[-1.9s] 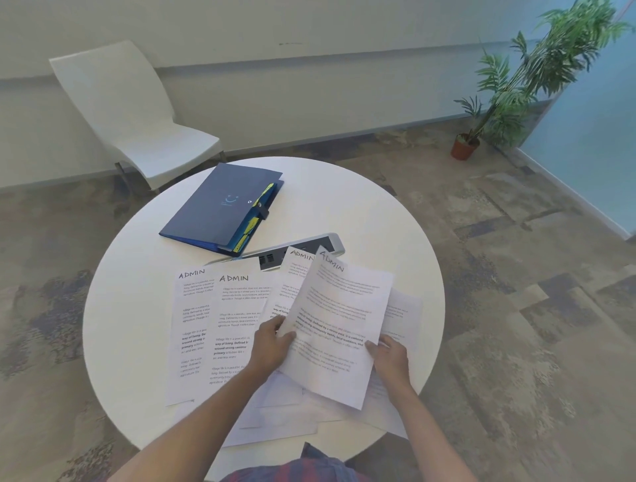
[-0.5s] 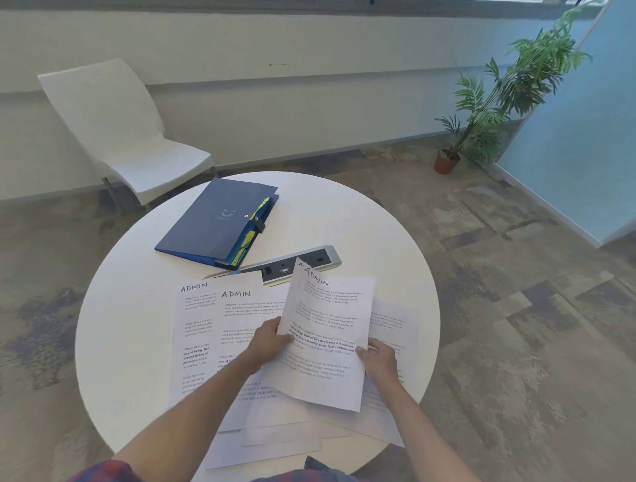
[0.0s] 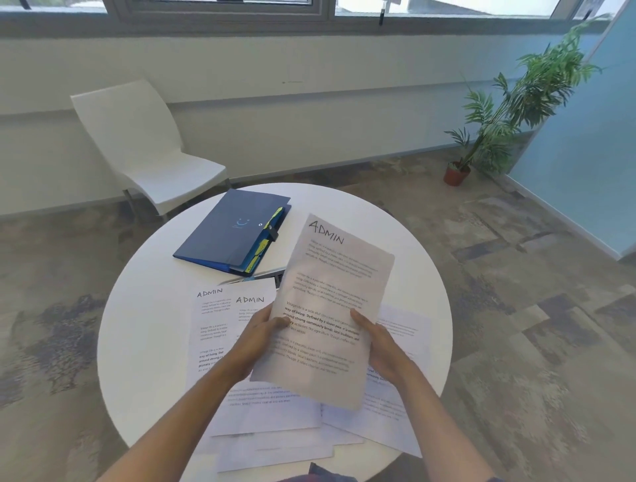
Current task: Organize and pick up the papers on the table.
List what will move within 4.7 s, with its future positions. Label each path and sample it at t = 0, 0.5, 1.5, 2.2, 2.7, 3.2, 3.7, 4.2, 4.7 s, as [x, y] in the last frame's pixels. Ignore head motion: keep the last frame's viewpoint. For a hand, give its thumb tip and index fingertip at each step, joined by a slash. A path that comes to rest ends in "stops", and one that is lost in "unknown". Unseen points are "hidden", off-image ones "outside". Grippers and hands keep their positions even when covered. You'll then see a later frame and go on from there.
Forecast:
stack of ADMIN papers: [324, 310] [294, 296] [297, 312] [342, 334] [333, 333] [317, 320] [303, 317] [303, 310] [304, 307]
ADMIN paper sheet: [260, 368] [260, 368] [260, 368] [265, 355] [258, 350] [243, 336] [236, 336] hidden hidden
left hand: [285, 318]/[293, 308] [261, 299]/[267, 290] [270, 308]/[273, 307] [255, 359]/[219, 351] [249, 366]/[227, 347] [244, 330]/[249, 315] [264, 301]/[276, 296] [265, 312]/[271, 299] [279, 300]/[282, 294]
right hand: [348, 312]/[342, 310] [326, 302]/[322, 303] [329, 328]/[325, 325] [380, 334]/[376, 333] [369, 331]/[367, 329] [352, 323]/[347, 318] [346, 313]/[339, 312] [340, 305]/[350, 292] [330, 306]/[330, 301]

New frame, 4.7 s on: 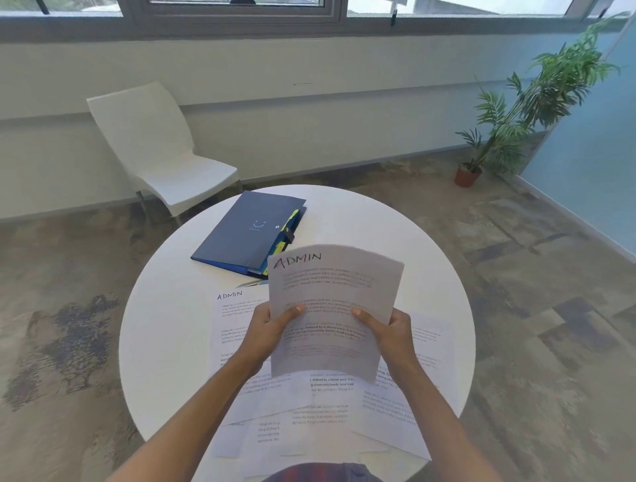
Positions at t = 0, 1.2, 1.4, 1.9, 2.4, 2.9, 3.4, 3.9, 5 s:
stack of ADMIN papers: [330, 312] [325, 324] [343, 322] [358, 319] [346, 319] [333, 310] [330, 303] [328, 302] [326, 323]
ADMIN paper sheet: [243, 348] [243, 348] [255, 351] [257, 348] [259, 335] [267, 313] hidden hidden hidden
left hand: [306, 304]/[307, 298] [267, 300]/[274, 313] [245, 336]/[217, 345] [248, 364]/[211, 355] [248, 341]/[254, 327] [292, 320]/[297, 304] [290, 292]/[300, 291] [295, 306]/[300, 297] [305, 306]/[304, 297]
right hand: [356, 310]/[356, 305] [357, 324]/[352, 331] [375, 325]/[369, 330] [389, 324]/[385, 324] [378, 322]/[376, 314] [371, 316]/[369, 309] [369, 311]/[366, 304] [357, 307]/[355, 301] [351, 313]/[355, 305]

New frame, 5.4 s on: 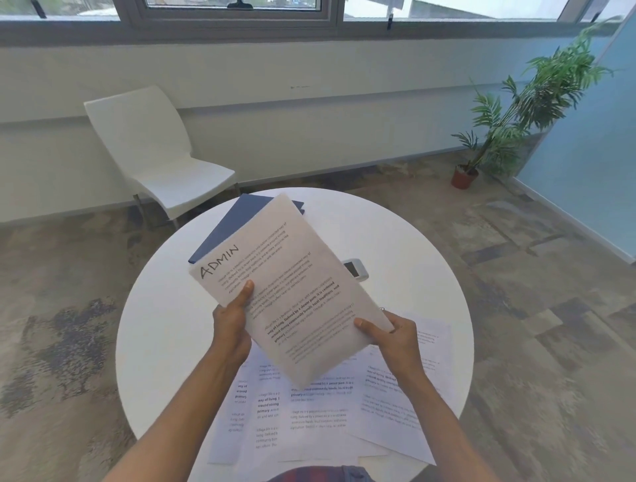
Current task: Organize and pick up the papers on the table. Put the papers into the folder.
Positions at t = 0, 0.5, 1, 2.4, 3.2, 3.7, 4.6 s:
stack of ADMIN papers: [291, 288] [312, 298] [316, 320] [329, 293] [327, 300] [332, 289] [345, 270]
left hand: [256, 285]/[249, 276] [250, 279]/[244, 271] [270, 327]/[269, 316] [287, 273]/[268, 256] [295, 307]/[297, 303] [296, 293]/[299, 286] [303, 251]/[276, 238]
right hand: [357, 320]/[359, 317] [357, 323]/[361, 315] [355, 346]/[365, 338] [364, 280]/[361, 286] [356, 300]/[353, 299] [356, 292]/[354, 290] [365, 277]/[365, 274]

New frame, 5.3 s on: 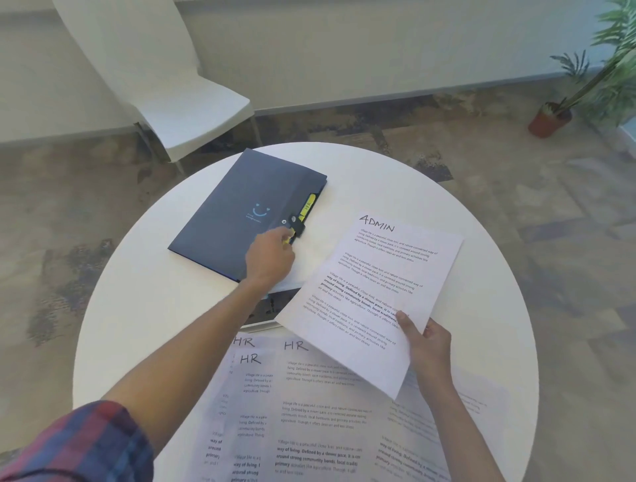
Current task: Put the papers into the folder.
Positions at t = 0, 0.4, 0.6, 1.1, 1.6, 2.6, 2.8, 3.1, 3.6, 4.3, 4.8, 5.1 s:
stack of ADMIN papers: [373, 298] [366, 299] [363, 300] [361, 300] [340, 268] [298, 244] [305, 243] [307, 232] [299, 235] [299, 246] [310, 243] hidden
dark blue smiley folder: [249, 217] [249, 216] [249, 217] [249, 217] [244, 216] [253, 222] [253, 221] [266, 220] [275, 226] [277, 231] [276, 236] [275, 239]
left hand: [280, 244]/[286, 230] [276, 254]/[257, 216] [279, 258]/[258, 225] [265, 247]/[264, 236] [242, 230]/[246, 226] [244, 242]/[253, 240] [247, 242]/[255, 239] [258, 242]/[267, 240] [273, 249]/[277, 246] [274, 250]/[282, 246] [300, 267]/[289, 256] [289, 289]/[290, 272]
right hand: [399, 313]/[398, 308] [393, 315]/[391, 309] [391, 316]/[390, 309] [389, 316]/[388, 309] [369, 282]/[369, 275] [323, 239]/[326, 240] [331, 239]/[331, 239] [311, 238]/[319, 246] [299, 235]/[304, 240] [305, 233]/[308, 239] [314, 264]/[317, 257] [308, 274]/[311, 264]

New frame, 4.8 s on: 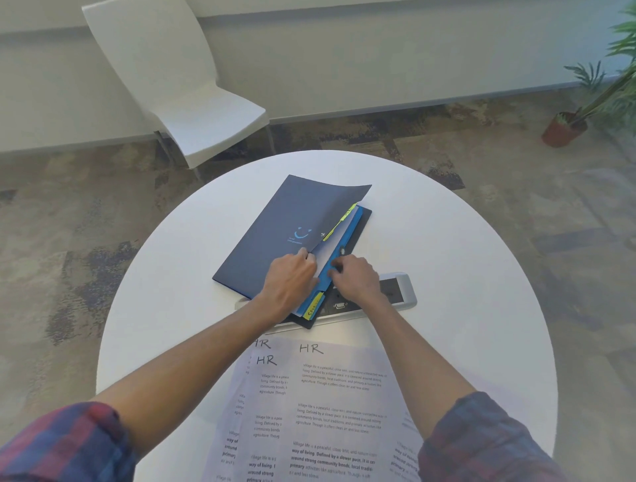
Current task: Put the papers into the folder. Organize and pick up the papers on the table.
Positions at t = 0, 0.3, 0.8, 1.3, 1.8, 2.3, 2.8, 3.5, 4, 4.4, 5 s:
left hand: [316, 272]/[306, 261] [305, 293]/[305, 277] [294, 281]/[303, 261] [289, 275]/[300, 252] [295, 279]/[303, 255] [293, 283]/[305, 258] [295, 293]/[308, 268] [299, 295]/[307, 282] [302, 301]/[307, 286] [299, 305]/[307, 294] [298, 317]/[306, 308]
right hand: [330, 269]/[332, 263] [323, 278]/[326, 269] [330, 265]/[330, 261] [316, 254]/[319, 255] [320, 272]/[324, 274] [318, 284]/[322, 277] [317, 285]/[317, 282] [321, 285]/[330, 278] [321, 292]/[326, 293] [321, 293]/[325, 289] [320, 302]/[326, 294]

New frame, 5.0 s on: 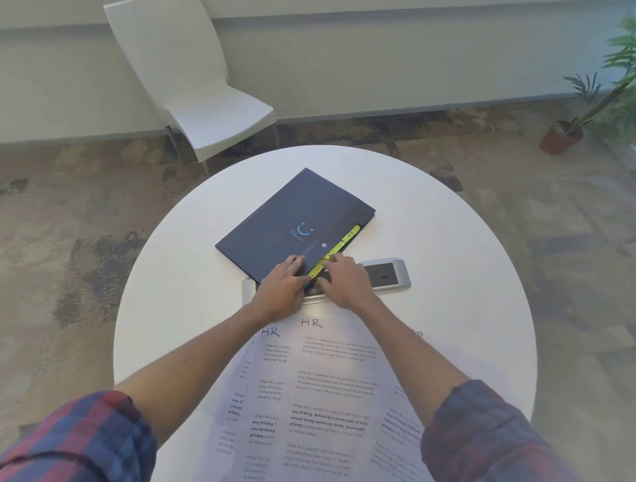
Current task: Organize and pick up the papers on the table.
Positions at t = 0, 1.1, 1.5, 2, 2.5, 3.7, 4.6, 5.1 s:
HR paper sheet: [422, 412] [422, 412] [420, 416] [418, 416] [395, 383] [390, 395] [386, 374] [366, 382]
HR paper sheet: [336, 393] [336, 393] [336, 393] [336, 393] [336, 393] [306, 391] [300, 387] [445, 431]
left hand: [302, 292]/[309, 285] [380, 451]/[348, 387] [373, 447]/[362, 410] [388, 452]/[375, 412] [346, 439]/[356, 416] [306, 417]/[270, 362] [326, 402]/[338, 393] [323, 414]/[337, 395]
right hand: [322, 280]/[327, 274] [436, 435]/[449, 411] [448, 463]/[477, 441] [448, 466]/[476, 440] [450, 444]/[461, 428] [442, 457]/[440, 439] [437, 435]/[434, 415] [421, 445]/[419, 420]

